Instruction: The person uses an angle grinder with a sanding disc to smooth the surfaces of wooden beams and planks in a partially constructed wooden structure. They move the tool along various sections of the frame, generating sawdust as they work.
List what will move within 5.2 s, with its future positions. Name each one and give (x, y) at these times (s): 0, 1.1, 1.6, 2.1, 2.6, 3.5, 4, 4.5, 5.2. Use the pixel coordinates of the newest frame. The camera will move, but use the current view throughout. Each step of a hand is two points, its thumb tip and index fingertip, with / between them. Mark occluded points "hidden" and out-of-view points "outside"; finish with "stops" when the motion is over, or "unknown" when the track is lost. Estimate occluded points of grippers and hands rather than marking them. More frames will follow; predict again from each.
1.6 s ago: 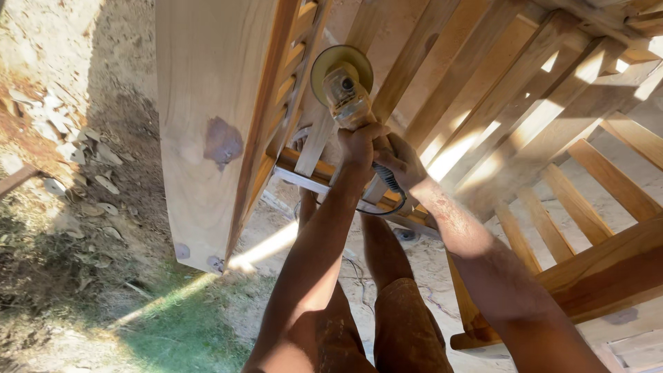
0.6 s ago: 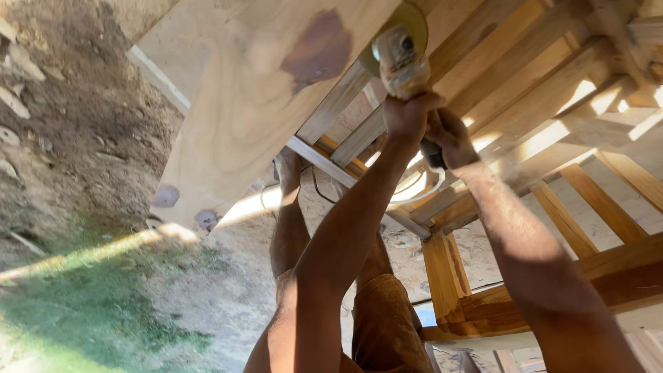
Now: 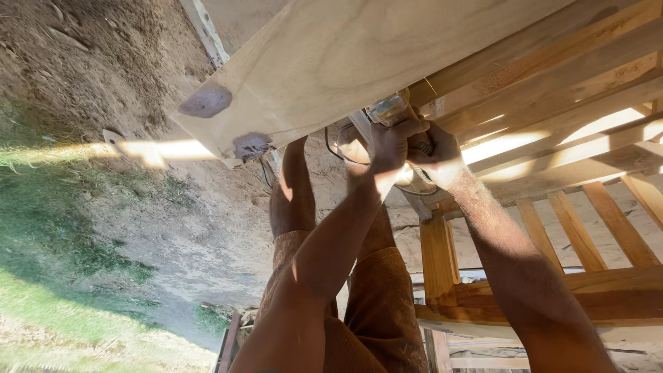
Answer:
yellow corded angle grinder with sanding disc: (392, 110) (402, 108) (389, 101) (519, 51) (484, 45) (610, 3) (618, 31) (615, 26) (577, 27)
left hand: (422, 125)/(415, 116) (441, 132)/(430, 117) (439, 124)/(427, 108) (533, 98)/(520, 87) (519, 90)/(507, 83) (606, 60)/(597, 36) (603, 91)/(593, 67) (596, 83)/(588, 70) (564, 83)/(560, 69)
right hand: (404, 152)/(412, 128) (422, 158)/(423, 152) (423, 158)/(418, 153) (500, 117)/(492, 115) (469, 120)/(466, 105) (549, 80)/(532, 70) (553, 102)/(531, 95) (551, 98)/(528, 91) (533, 102)/(512, 93)

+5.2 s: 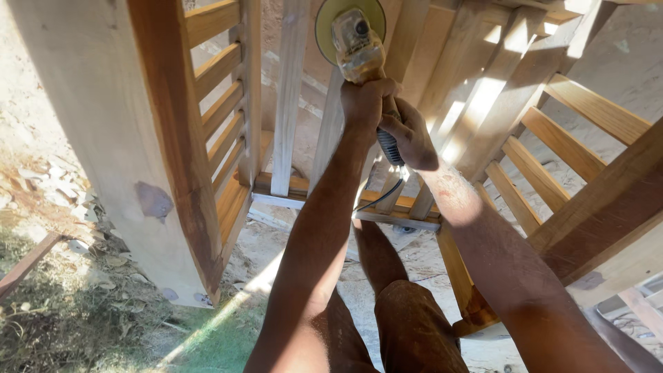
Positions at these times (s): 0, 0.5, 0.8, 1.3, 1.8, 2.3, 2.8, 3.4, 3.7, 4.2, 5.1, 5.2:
yellow corded angle grinder with sanding disc: (360, 56) (345, 115) (343, 153) (372, 79) (348, 155) (336, 186) (340, 183) (340, 185) (342, 183) (348, 183) (340, 188) (339, 186)
left hand: (394, 85)/(382, 81) (380, 138)/(372, 133) (372, 172)/(366, 170) (403, 101)/(389, 94) (377, 173)/(372, 167) (370, 195)/(364, 186) (371, 181)/(365, 170) (370, 183)/(368, 171) (377, 184)/(374, 172) (386, 185)/(383, 175) (374, 189)/(369, 181) (372, 186)/(368, 176)
right hand: (380, 119)/(377, 114) (368, 166)/(369, 158) (366, 199)/(367, 195) (395, 128)/(390, 127) (377, 199)/(373, 182) (383, 213)/(377, 195) (388, 212)/(384, 189) (386, 214)/(383, 190) (386, 214)/(383, 190) (389, 219)/(387, 194) (386, 214)/(387, 193) (385, 213)/(386, 191)

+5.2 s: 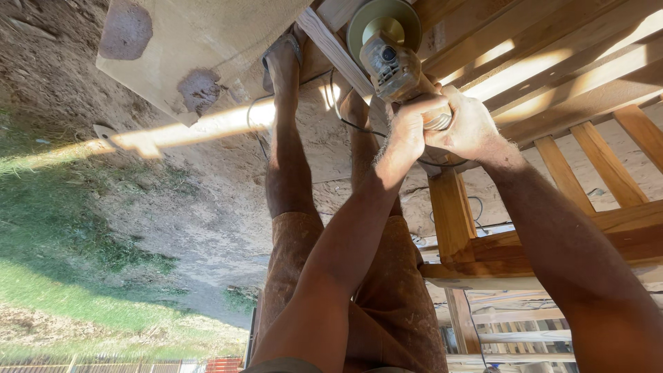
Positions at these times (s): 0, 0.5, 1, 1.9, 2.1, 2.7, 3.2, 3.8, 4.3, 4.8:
yellow corded angle grinder with sanding disc: (393, 70) (415, 81) (410, 85) (477, 47) (581, 0) outside outside outside (467, 17) outside
left hand: (445, 94)/(439, 79) (463, 108)/(457, 98) (465, 101)/(452, 88) (523, 77)/(505, 64) (592, 53)/(581, 24) (629, 9)/outside (615, 24)/(600, 3) (578, 7)/outside (425, 61)/(438, 39) outside
right hand: (424, 133)/(441, 109) (441, 138)/(458, 118) (444, 140)/(451, 116) (475, 121)/(484, 96) (508, 86)/(507, 71) (546, 35)/(548, 16) (529, 39)/(537, 18) outside (413, 23)/(419, 21) outside

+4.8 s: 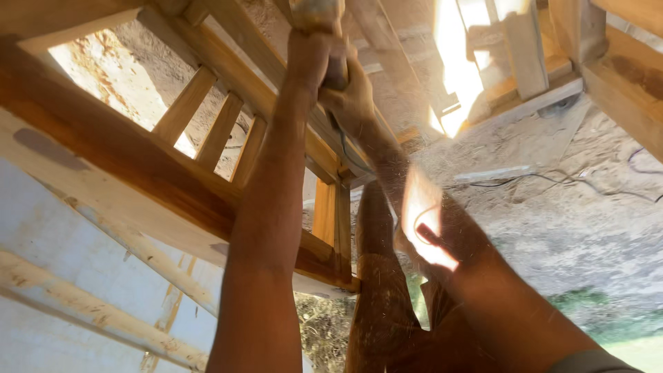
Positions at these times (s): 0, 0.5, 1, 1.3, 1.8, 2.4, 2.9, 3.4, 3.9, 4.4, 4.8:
yellow corded angle grinder with sanding disc: (317, 15) (384, 125) (361, 80) (406, 140) (391, 146) (406, 148) (373, 112) (364, 96) (380, 86) outside outside
left hand: (359, 68)/(352, 49) (399, 161)/(394, 138) (371, 128)/(367, 105) (370, 163)/(367, 141) (364, 165)/(369, 143) (376, 173)/(389, 145) (357, 149)/(364, 124) (363, 141)/(366, 124) (394, 134)/(391, 120) outside outside
right hand: (325, 96)/(331, 70) (364, 173)/(378, 147) (349, 138)/(369, 114) (374, 165)/(380, 151) (362, 159)/(366, 154) (382, 153)/(378, 143) (336, 138)/(352, 124) (337, 149)/(361, 125) (362, 160)/(376, 126) (405, 34)/(406, 4) (403, 15)/outside

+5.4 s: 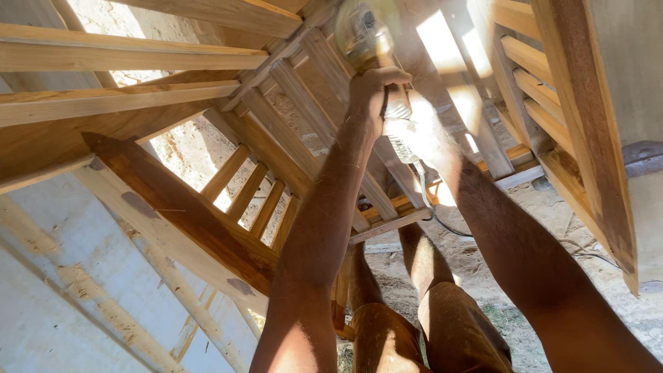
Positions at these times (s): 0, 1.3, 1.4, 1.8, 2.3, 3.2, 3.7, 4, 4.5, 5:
yellow corded angle grinder with sanding disc: (370, 44) (362, 59) (364, 66) (365, 66) (381, 133) (391, 152) (390, 159) (419, 197) (429, 196) (417, 189)
left hand: (406, 74)/(399, 73) (395, 99)/(385, 88) (395, 105)/(384, 93) (394, 100)/(381, 84) (405, 179)/(394, 160) (403, 195)/(384, 180) (392, 210)/(392, 200) (402, 230)/(409, 205) (411, 227)/(412, 201) (398, 220)/(403, 198)
right hand: (385, 124)/(385, 107) (376, 128)/(378, 110) (374, 135)/(379, 116) (382, 125)/(383, 101) (395, 184)/(389, 160) (387, 186)/(388, 176) (366, 208)/(383, 193) (382, 220)/(383, 211) (397, 224)/(399, 210) (392, 217)/(384, 200)

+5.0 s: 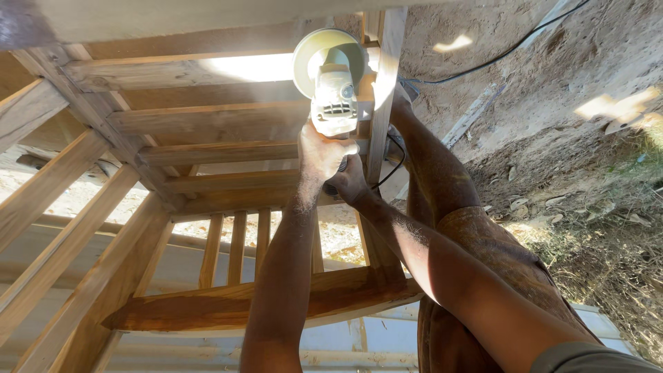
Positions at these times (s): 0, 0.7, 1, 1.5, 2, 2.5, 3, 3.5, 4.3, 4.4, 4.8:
yellow corded angle grinder with sanding disc: (334, 100) (230, 118) (344, 127) (103, 50) (73, 21) (84, 34) (68, 19) (115, 44) (148, 51) (196, 54) (327, 50)
left hand: (357, 143)/(344, 117) (286, 141)/(279, 131) (363, 152)/(354, 140) (170, 67)/(163, 57) (135, 41)/(127, 32) (141, 53)/(132, 41) (124, 37)/(110, 20) (175, 75)/(168, 50) (207, 76)/(195, 60) (247, 78)/(231, 64) (341, 106)/(323, 71)
right hand: (317, 166)/(315, 149) (270, 179)/(284, 145) (320, 193)/(322, 169) (191, 126)/(176, 87) (169, 107)/(164, 69) (177, 115)/(169, 79) (166, 107)/(159, 70) (198, 113)/(189, 87) (222, 124)/(206, 82) (253, 130)/(240, 87) (298, 142)/(297, 105)

